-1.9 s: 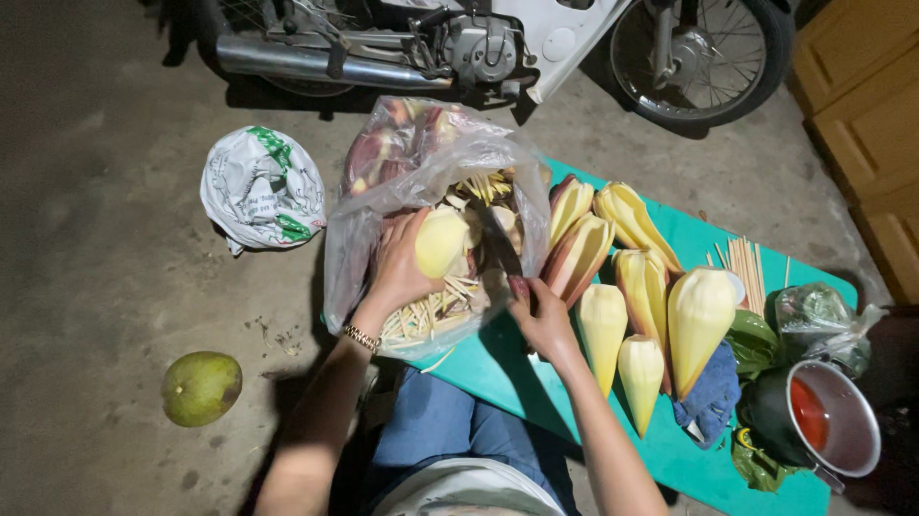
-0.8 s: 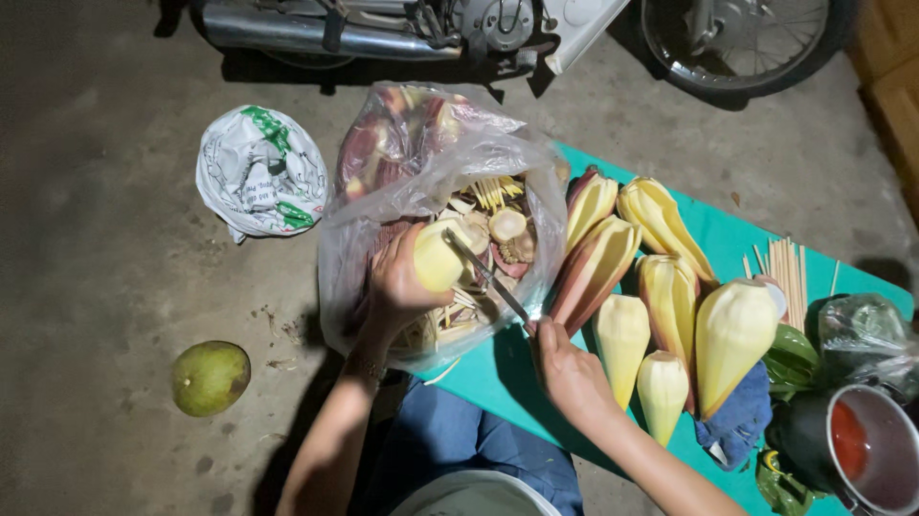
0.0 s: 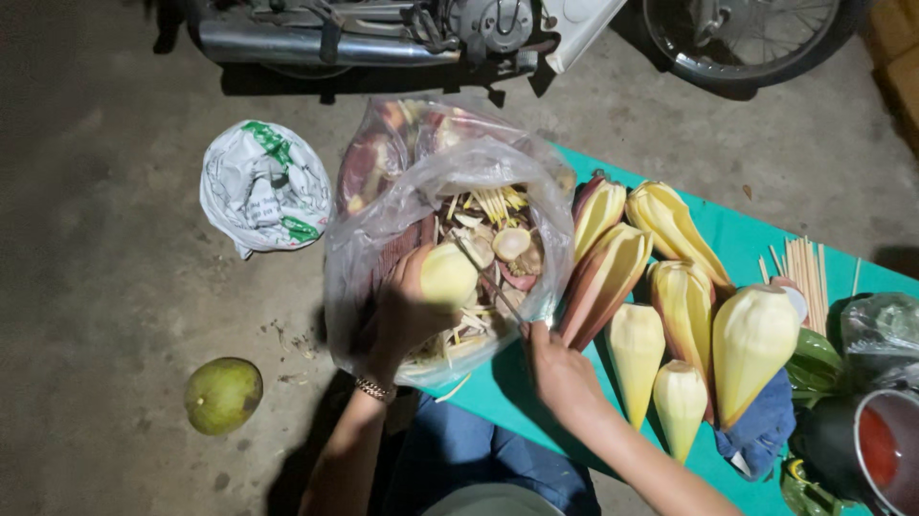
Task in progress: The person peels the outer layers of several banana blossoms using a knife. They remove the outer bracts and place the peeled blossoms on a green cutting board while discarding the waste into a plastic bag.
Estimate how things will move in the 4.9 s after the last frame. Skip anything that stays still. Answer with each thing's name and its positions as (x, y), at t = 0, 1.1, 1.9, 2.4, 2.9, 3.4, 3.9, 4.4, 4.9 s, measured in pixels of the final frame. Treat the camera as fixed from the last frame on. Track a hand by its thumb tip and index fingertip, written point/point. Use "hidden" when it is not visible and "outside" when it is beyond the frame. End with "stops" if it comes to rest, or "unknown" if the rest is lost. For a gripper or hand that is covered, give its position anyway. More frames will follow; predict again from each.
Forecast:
wooden-handled knife: (501, 297) outside stops
pale yellow banana blossom: (444, 278) (446, 301) (457, 319) (449, 319) (445, 310) (438, 290) (446, 280) (459, 290) (459, 292)
left hand: (453, 302)/(431, 245) (455, 337)/(423, 256) (468, 352)/(441, 273) (462, 345)/(433, 271) (448, 327)/(426, 259) (409, 268)/(428, 239) (457, 292)/(437, 252) (469, 298)/(445, 251) (476, 305)/(439, 267)
right hand: (533, 351)/(537, 333) (507, 302)/(509, 279) (508, 289)/(493, 285) (487, 296)/(486, 272) (484, 291)/(474, 251) (466, 315)/(465, 251) (478, 315)/(489, 240) (491, 300)/(495, 226) (497, 285)/(503, 231)

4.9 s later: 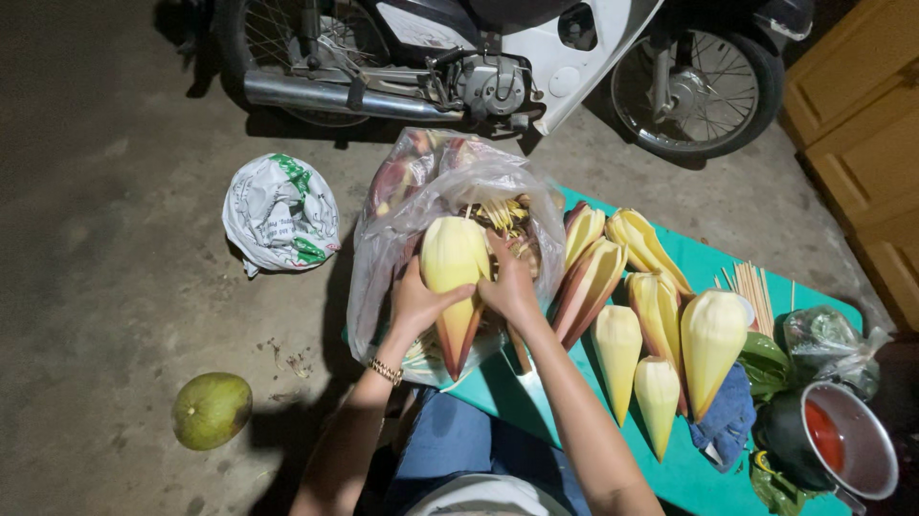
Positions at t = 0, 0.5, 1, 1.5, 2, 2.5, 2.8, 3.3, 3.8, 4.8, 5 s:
pale yellow banana blossom: (454, 282) (445, 274) (420, 264) (424, 281) (421, 285) (448, 294) stops
yellow and red blossom bract: (481, 287) (484, 271) (516, 255) (513, 219) (528, 263) (548, 237) (579, 256) (613, 326) (589, 295) (589, 292) (588, 287)
left hand: (469, 289)/(437, 261) (452, 272)/(442, 248) (423, 273)/(412, 244) (425, 291)/(411, 255) (435, 298)/(409, 256) (462, 322)/(429, 271) (458, 318)/(420, 259) (543, 310)/(554, 291) (558, 283)/(577, 265) (556, 279)/(590, 245) (566, 287)/(580, 266)
right hand: (486, 279)/(491, 232) (488, 268)/(495, 232) (506, 264)/(507, 243) (516, 213)/(515, 188) (529, 265)/(537, 233) (554, 234)/(553, 213) (586, 251)/(588, 236) (611, 314)/(617, 303) (592, 292)/(607, 285) (604, 286)/(614, 286) (600, 282)/(612, 282)

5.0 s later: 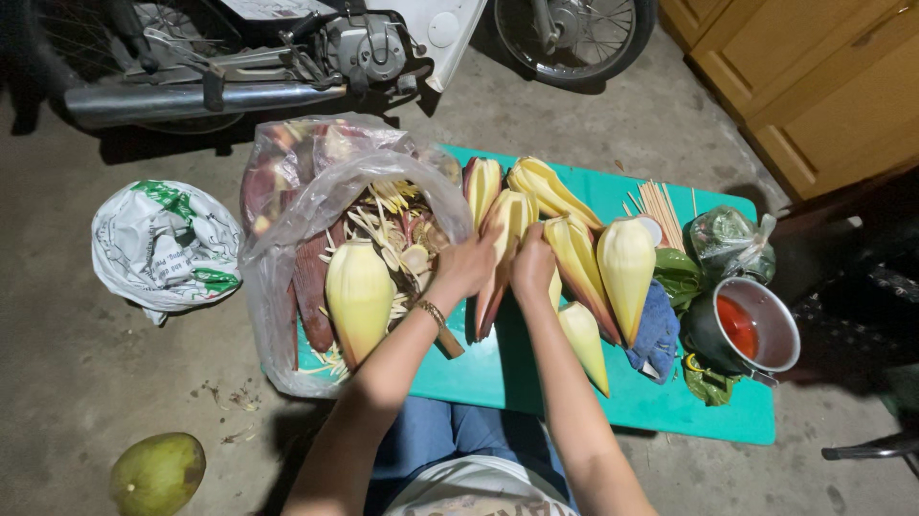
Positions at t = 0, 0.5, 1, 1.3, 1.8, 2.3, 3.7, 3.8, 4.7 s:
wooden-handled knife: (425, 312) (425, 312) (425, 312) (397, 300) (396, 297) (391, 272) (426, 281) (426, 287) (468, 298)
left hand: (486, 253)/(495, 228) (480, 268)/(498, 233) (400, 298)/(358, 265) (398, 303)/(323, 264) (380, 316)/(330, 261) (393, 314)/(331, 265) (369, 239)/(357, 227) (380, 234)/(376, 230) (356, 223)/(362, 193)
right hand: (517, 239)/(529, 237) (513, 257)/(520, 250) (455, 313)/(462, 303) (423, 319)/(428, 302) (446, 307)/(453, 293) (437, 291)/(438, 262) (455, 305)/(452, 313) (458, 310)/(439, 315) (483, 336)/(481, 329)

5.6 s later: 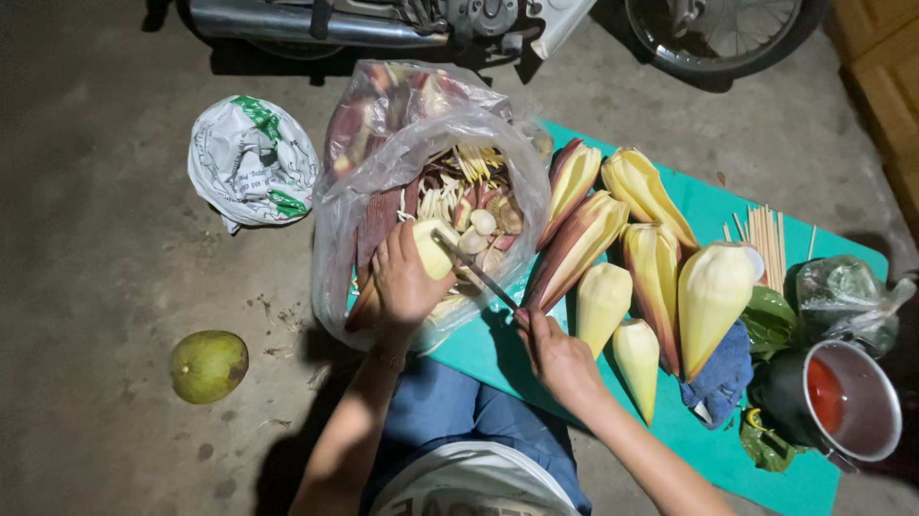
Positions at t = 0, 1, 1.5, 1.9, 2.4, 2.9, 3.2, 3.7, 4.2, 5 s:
wooden-handled knife: (495, 288) (475, 248) (515, 320) stops
pale yellow banana blossom: (419, 258) (413, 262) (416, 272) (415, 275) (409, 271) (413, 243) (409, 254) (402, 231) (402, 230) (415, 269)
yellow and red blossom bract: hidden hidden hidden hidden hidden hidden (446, 244) (439, 217) (443, 215) (480, 204)
left hand: (450, 270)/(409, 221) (440, 296)/(404, 226) (437, 306)/(413, 227) (438, 309)/(414, 234) (416, 298)/(403, 227) (437, 289)/(375, 217) (428, 279)/(379, 215) (428, 237)/(387, 188) (408, 219)/(396, 185) (436, 292)/(403, 213)
right hand: (522, 336)/(531, 310) (480, 282)/(497, 266) (453, 255)/(451, 244) (455, 257)/(445, 241) (440, 285)/(421, 226) (444, 264)/(446, 218) (444, 267)/(445, 212) (445, 264)/(457, 202) (452, 284)/(455, 220) (502, 256)/(520, 203)

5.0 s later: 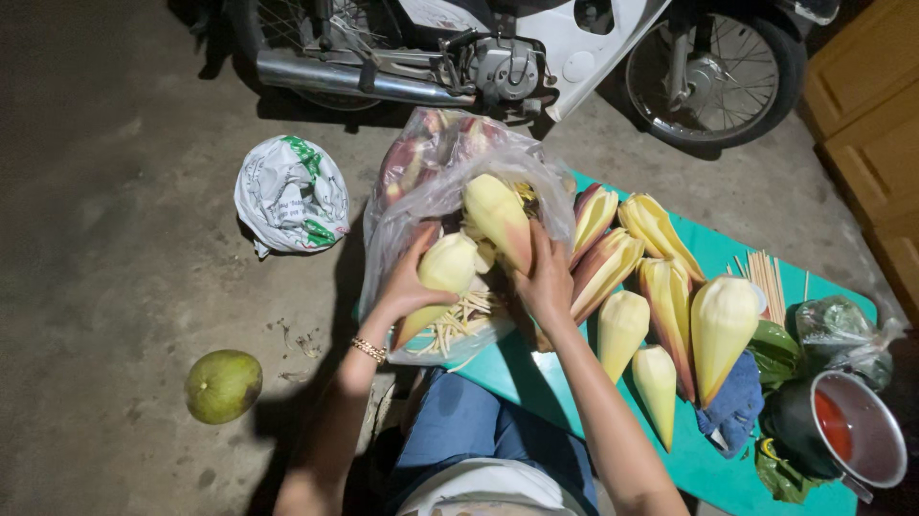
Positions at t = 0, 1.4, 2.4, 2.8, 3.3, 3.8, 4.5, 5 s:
wooden-handled knife: (534, 324) (534, 324) (534, 324) (534, 324) (534, 324) (534, 324) (504, 304) (509, 269)
pale yellow banana blossom: (439, 278) (431, 288) (431, 288) (431, 288) (431, 288) (431, 288) (445, 276) (418, 274)
yellow and red blossom bract: (501, 224) (616, 314) (585, 275) (585, 273) (586, 272) (589, 271) (601, 268) (601, 268)
left hand: (457, 301)/(433, 228) (584, 256)/(580, 249) (551, 292)/(565, 245) (554, 312)/(563, 249) (547, 306)/(567, 267) (554, 315)/(567, 289) (466, 295)/(432, 243) (444, 295)/(402, 239)
right hand: (518, 271)/(537, 224) (607, 336)/(625, 319) (555, 292)/(589, 284) (558, 310)/(599, 274) (559, 306)/(598, 273) (576, 303)/(599, 286) (508, 341)/(517, 302) (525, 291)/(517, 293)

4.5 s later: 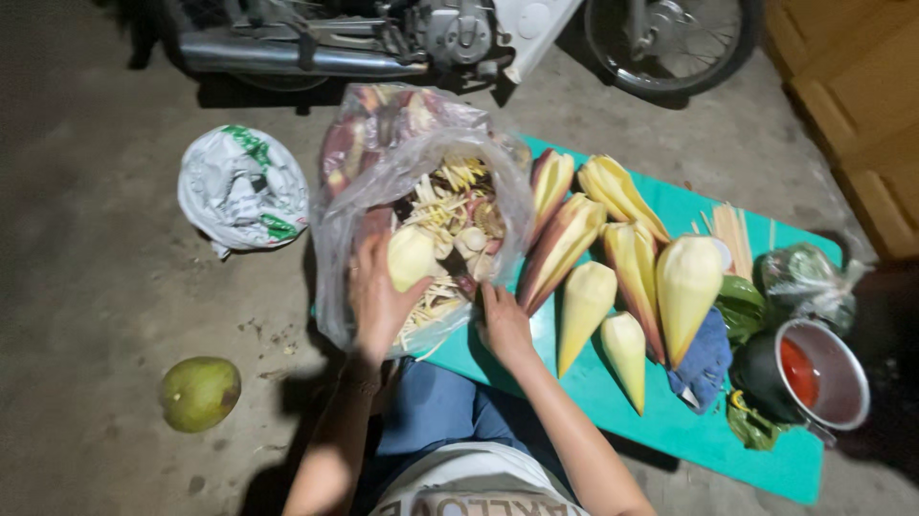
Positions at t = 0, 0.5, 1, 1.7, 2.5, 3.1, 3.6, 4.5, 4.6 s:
wooden-handled knife: (468, 287) (469, 249) (469, 251) (463, 283) (455, 260) (459, 254) (466, 276) stops
pale yellow banana blossom: (406, 262) (378, 263) (394, 257) (406, 256) (405, 251) (400, 259) (397, 262) (411, 269) (411, 271)
left hand: (428, 281)/(386, 230) (406, 283)/(356, 228) (413, 282)/(374, 224) (429, 279)/(392, 230) (429, 263)/(388, 221) (422, 281)/(392, 228) (412, 281)/(392, 209) (432, 301)/(402, 227) (432, 301)/(401, 228)
right hand: (481, 321)/(486, 281) (491, 270)/(484, 272) (481, 282)/(483, 257) (496, 329)/(502, 300) (486, 289)/(485, 277) (467, 275)/(477, 257) (435, 248)/(431, 233) (447, 255)/(436, 241) (449, 254)/(437, 241)

